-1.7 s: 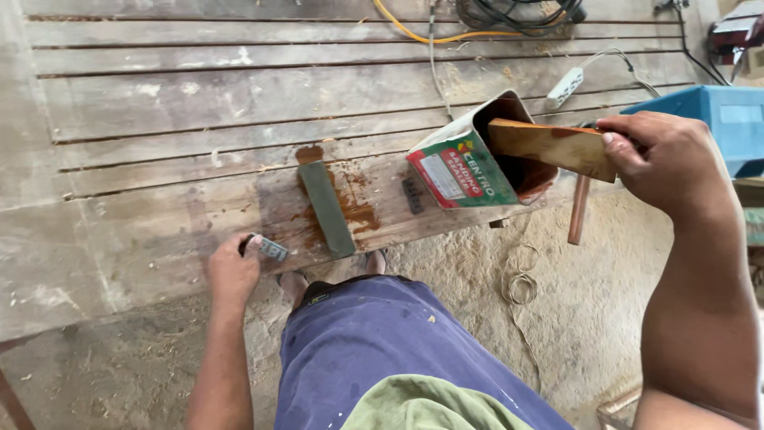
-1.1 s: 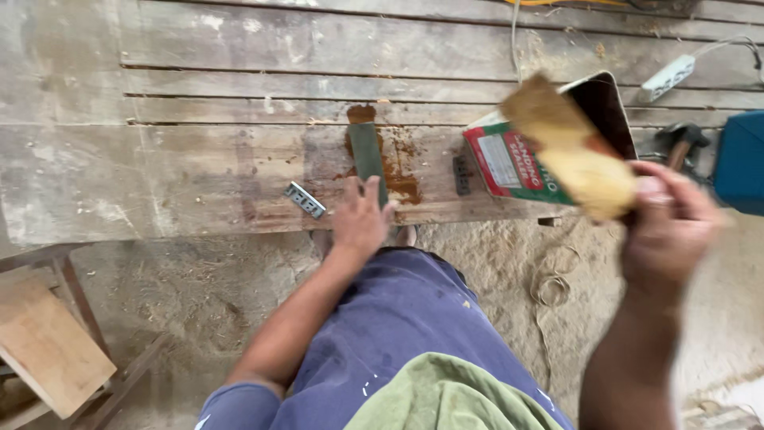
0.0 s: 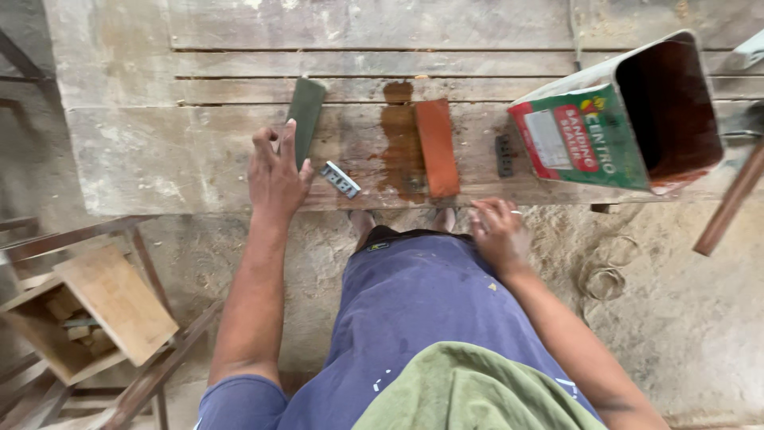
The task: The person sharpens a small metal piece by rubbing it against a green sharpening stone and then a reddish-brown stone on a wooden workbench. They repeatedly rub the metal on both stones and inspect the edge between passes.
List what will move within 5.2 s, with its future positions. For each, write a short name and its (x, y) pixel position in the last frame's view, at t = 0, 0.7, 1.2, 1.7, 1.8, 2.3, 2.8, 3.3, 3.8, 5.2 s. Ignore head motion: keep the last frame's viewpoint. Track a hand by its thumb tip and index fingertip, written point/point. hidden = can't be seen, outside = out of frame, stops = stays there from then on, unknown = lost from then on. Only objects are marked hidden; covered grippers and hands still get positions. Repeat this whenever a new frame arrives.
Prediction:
green sharpening stone: (303, 125) (286, 136) stops
reddish-brown sharpening stone: (437, 147) (437, 147) (437, 147) (437, 147) (437, 147) (432, 143) (419, 158) stops
small shiny slotted metal blade: (340, 180) (344, 189) (399, 229) (675, 116) (647, 109) (528, 139) (436, 163) (425, 153) (426, 156) (428, 115)
left hand: (307, 163)/(289, 121) (346, 210)/(340, 179) (377, 227)/(385, 219) (433, 183)/(409, 161) (441, 184)/(411, 160) (454, 188)/(407, 154) (420, 201)/(397, 162) (415, 194)/(403, 163) stops
right hand: (465, 209)/(467, 200) (427, 221)/(428, 215) (414, 249)/(416, 221) (653, 131)/(665, 118) (642, 132)/(655, 117) (635, 120)/(647, 109) (450, 165)/(448, 147) (422, 160)/(423, 130) (428, 157)/(431, 123) (432, 143)/(437, 111)

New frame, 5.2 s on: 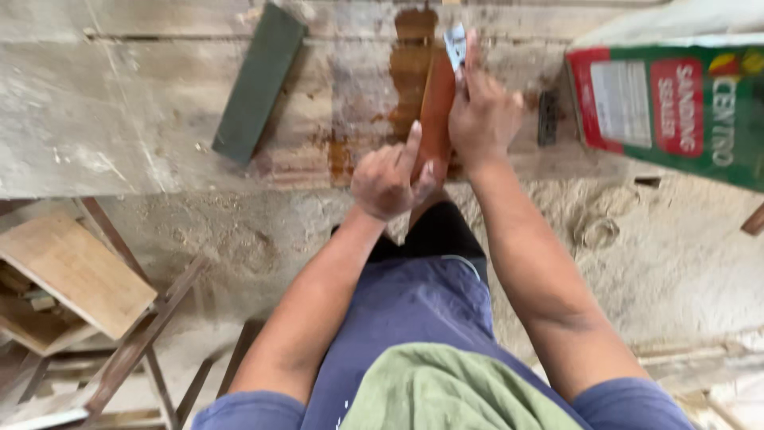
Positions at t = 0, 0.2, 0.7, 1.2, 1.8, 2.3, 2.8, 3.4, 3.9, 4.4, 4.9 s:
small shiny slotted metal blade: (456, 51) (450, 106) (458, 65) (451, 86) (451, 104) (457, 59) (452, 69) (445, 91) (453, 81) (460, 50) (511, 151)
left hand: (430, 161)/(418, 119) (431, 161)/(418, 120) (431, 157)/(420, 115) (430, 159)/(419, 115) (431, 159)/(418, 116) (433, 155)/(420, 113) (426, 155)/(412, 114) (431, 155)/(419, 113) (431, 156)/(418, 112) (430, 154)/(417, 108) (426, 143)/(421, 106)
right hand: (458, 91)/(469, 46) (452, 102)/(467, 53) (453, 94)/(466, 46) (455, 104)/(465, 61) (459, 91)/(465, 48) (454, 101)/(464, 56) (452, 89)/(459, 49) (453, 107)/(461, 66) (455, 98)/(466, 53) (463, 84)/(469, 47) (495, 158)/(495, 137)

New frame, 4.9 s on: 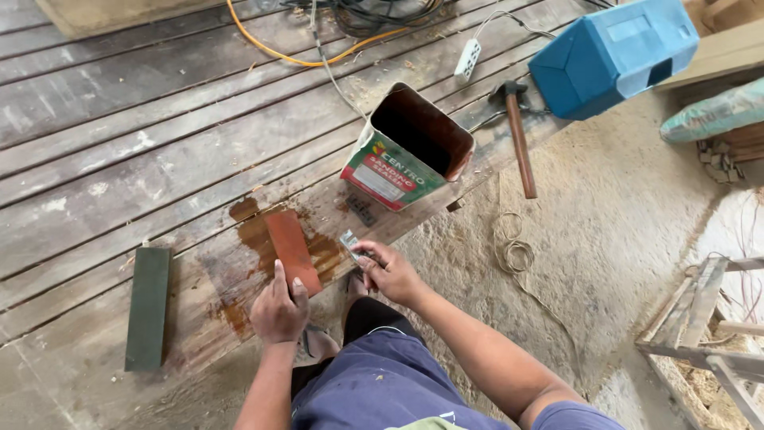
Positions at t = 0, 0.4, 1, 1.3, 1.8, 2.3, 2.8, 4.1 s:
small shiny slotted metal blade: (355, 247) (342, 254) (315, 236) (290, 238) (277, 222) (296, 246) (282, 221) (279, 216)
right hand: (347, 257)/(340, 246) (351, 256)/(347, 251) (306, 230)/(300, 214) (292, 230)/(288, 220) (291, 236)/(274, 221) (305, 239)/(288, 228) (298, 232)/(278, 220) (296, 231)/(281, 218)

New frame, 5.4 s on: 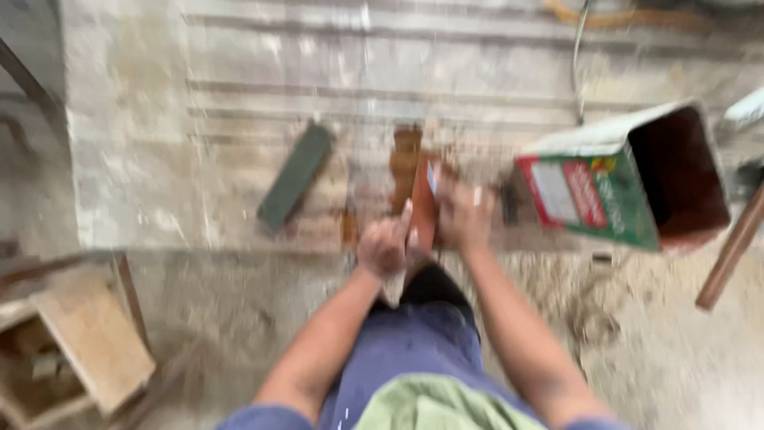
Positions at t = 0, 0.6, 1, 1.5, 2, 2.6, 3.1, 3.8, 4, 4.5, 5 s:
small shiny slotted metal blade: (432, 178) (434, 166) (431, 197) (436, 146) (434, 186) (433, 198) (438, 150) (433, 187) (432, 154) (466, 234) (412, 293)
left hand: (419, 228)/(413, 193) (416, 225)/(412, 193) (417, 225)/(411, 195) (417, 222)/(414, 190) (415, 221)/(411, 189) (417, 228)/(413, 195) (416, 224)/(412, 194) (416, 223)/(412, 192) (416, 224)/(413, 192) (406, 223)/(397, 198) (408, 297)/(413, 269)
right hand: (439, 186)/(432, 172) (439, 174)/(434, 154) (442, 171)/(436, 153) (441, 179)/(438, 166) (442, 185)/(437, 165) (437, 186)/(432, 166) (438, 177)/(435, 166) (440, 191)/(434, 170) (443, 179)/(435, 162) (461, 237)/(452, 212) (426, 286)/(396, 284)

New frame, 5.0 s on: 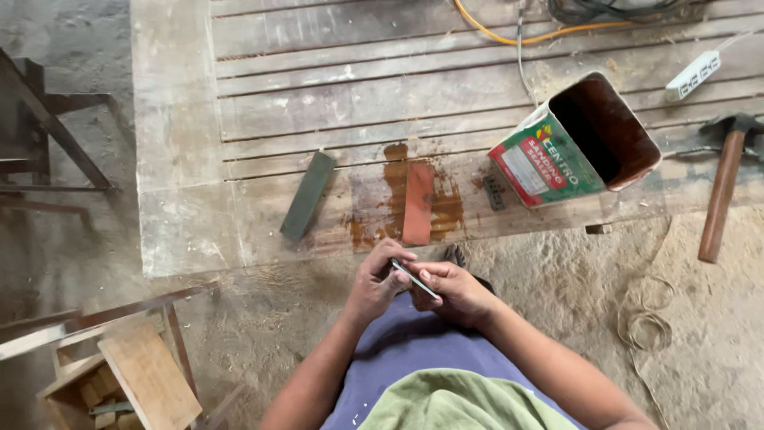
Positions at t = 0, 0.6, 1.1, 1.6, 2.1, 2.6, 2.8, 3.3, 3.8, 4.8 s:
small shiny slotted metal blade: (415, 279) (448, 237) (455, 231) (454, 219) (468, 211) (505, 176) (519, 162) (553, 129) (464, 141) (434, 193)
left hand: (409, 277)/(413, 259) (437, 234)/(437, 238) (458, 232)/(460, 232) (454, 222)/(456, 220) (452, 215)/(459, 215) (414, 216)/(387, 200) (422, 207)/(394, 194) (422, 204)/(400, 191) (416, 210)/(407, 198) (421, 223)/(412, 209)
right hand: (428, 272)/(403, 278) (484, 225)/(441, 247) (469, 213)/(465, 231) (473, 205)/(466, 220) (492, 204)/(483, 206) (563, 127)/(563, 132) (549, 142)/(545, 146) (555, 127)/(549, 99) (478, 150)/(483, 117) (435, 196)/(432, 170)

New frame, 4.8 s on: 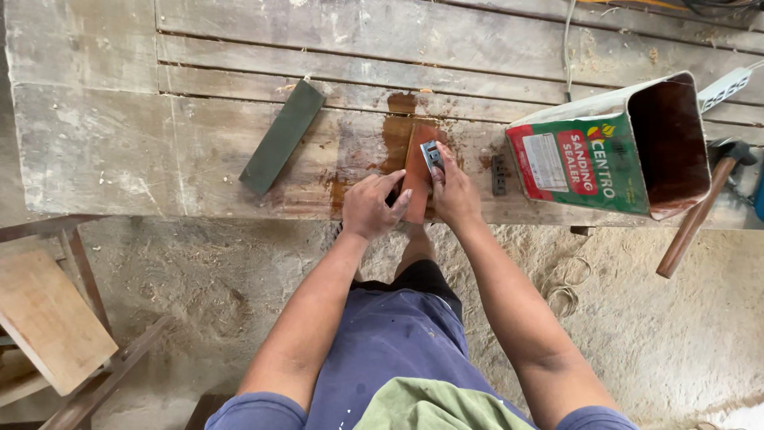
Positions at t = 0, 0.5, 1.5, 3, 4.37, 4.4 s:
small shiny slotted metal blade: (432, 159) (429, 157) (424, 155) (432, 118) (434, 114) (434, 120)
right hand: (432, 162)/(436, 131) (429, 164)/(434, 133) (429, 159)/(434, 128) (432, 145)/(433, 112) stops

